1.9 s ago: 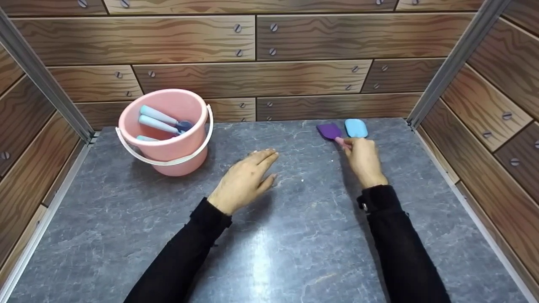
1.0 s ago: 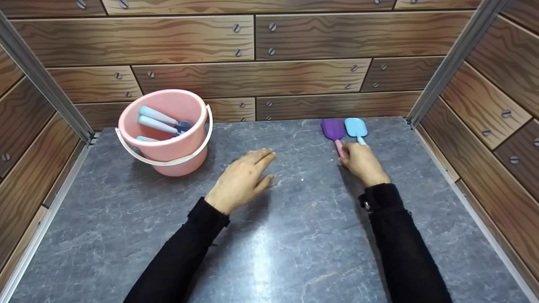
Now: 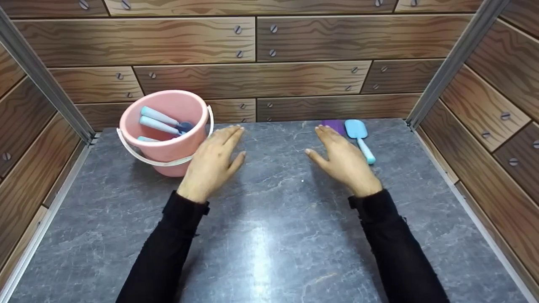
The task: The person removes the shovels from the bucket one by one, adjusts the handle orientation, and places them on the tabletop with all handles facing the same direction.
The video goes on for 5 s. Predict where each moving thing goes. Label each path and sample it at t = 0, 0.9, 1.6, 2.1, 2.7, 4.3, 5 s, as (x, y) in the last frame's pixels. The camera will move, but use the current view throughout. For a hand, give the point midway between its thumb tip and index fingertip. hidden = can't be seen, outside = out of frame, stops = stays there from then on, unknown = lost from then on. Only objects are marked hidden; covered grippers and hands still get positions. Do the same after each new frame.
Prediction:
pink bucket with white handle: (167, 134) (166, 133) (170, 142) stops
light blue pointed toy shovel: (168, 120) (168, 120) (168, 120) (168, 120) (168, 120) (176, 132) (185, 127)
left hand: (253, 145) (206, 136) (211, 146) (194, 132) (184, 129) (168, 123) (185, 127)
right hand: (318, 144) (293, 158) unknown

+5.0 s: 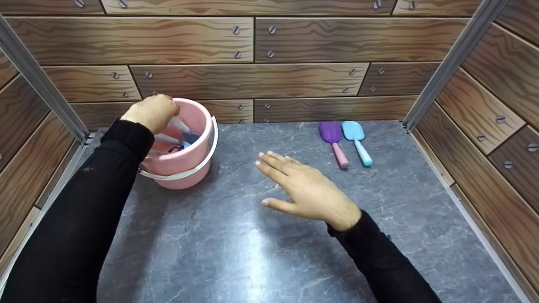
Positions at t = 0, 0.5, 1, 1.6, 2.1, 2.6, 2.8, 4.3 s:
light blue pointed toy shovel: (183, 128) (187, 125) (188, 119) (184, 111) (179, 102) (171, 97) (172, 94) (222, 90)
left hand: (181, 127) (185, 121) (187, 112) (181, 104) (173, 97) (164, 94) (165, 90) (216, 98)
right hand: (268, 185) (270, 183) (271, 181) (273, 180) (275, 174) (278, 169) unknown

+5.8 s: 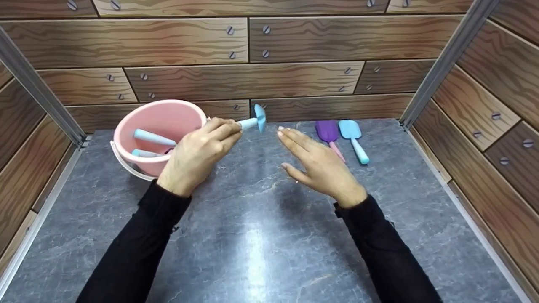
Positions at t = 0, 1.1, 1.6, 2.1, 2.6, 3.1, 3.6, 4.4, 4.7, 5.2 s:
light blue pointed toy shovel: (253, 122) (277, 151) (277, 159) (283, 159) (302, 150) (310, 143) (308, 141) stops
left hand: (247, 138) (272, 163) (278, 170) (282, 171) (282, 169) (283, 174) (286, 181) stops
right hand: (288, 154) (288, 158) (289, 164) (296, 162) (311, 156) (319, 151) (316, 147) (316, 143) (317, 141) (317, 147)

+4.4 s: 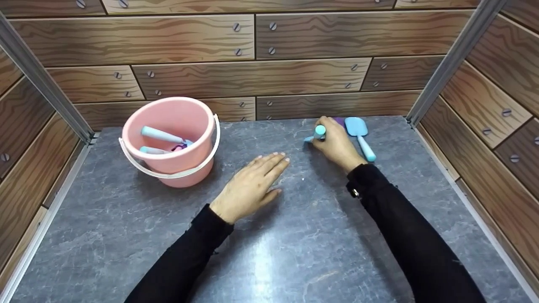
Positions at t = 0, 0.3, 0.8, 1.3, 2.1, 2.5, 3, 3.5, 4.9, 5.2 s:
left hand: (293, 179) (292, 179) (291, 179) (289, 179) (287, 180) (282, 174) (275, 164) (265, 154) (223, 136) (210, 135)
right hand: (323, 140) (323, 138) (323, 145) (319, 155) (317, 159) (314, 148) (308, 144) (305, 144) (282, 162) (279, 164)

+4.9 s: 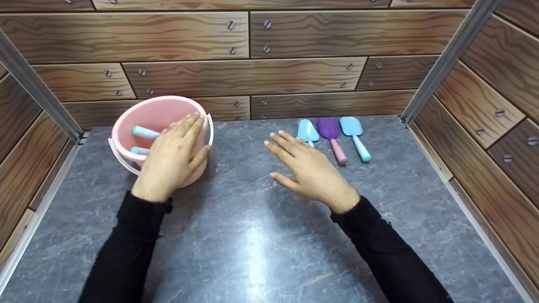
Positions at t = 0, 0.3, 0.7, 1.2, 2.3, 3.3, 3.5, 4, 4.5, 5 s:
light blue toy hoe: (148, 134) (148, 134) (148, 134) (148, 134) (163, 141) (168, 119) (164, 112) (164, 97) (167, 86) (171, 84)
left hand: (217, 136) (203, 135) (189, 128) (177, 134) (156, 147) (172, 111) (171, 104) (170, 93) (173, 86) (178, 87)
right hand: (276, 162) (274, 165) (268, 171) (264, 177) unknown

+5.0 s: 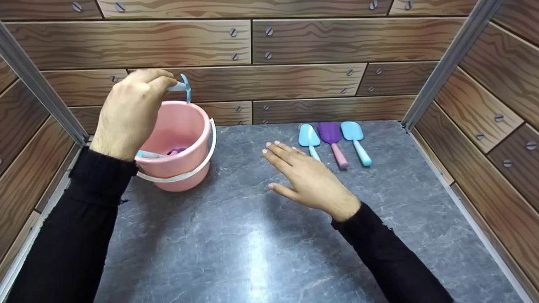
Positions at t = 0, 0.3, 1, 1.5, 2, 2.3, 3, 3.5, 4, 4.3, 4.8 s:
light blue toy hoe: (179, 87) (188, 89) (210, 103) (222, 112) (239, 125) (250, 136) (264, 158) (267, 163) (274, 155) (276, 149) (286, 141)
left hand: (182, 92) (188, 98) (210, 117) (221, 131) (235, 145) (246, 156) (259, 174) (264, 175) (268, 165) stops
right hand: (275, 172) (275, 173) (278, 171) (280, 167) (280, 164) (278, 159) (274, 164) (276, 169) (282, 161) (288, 155) (295, 150)

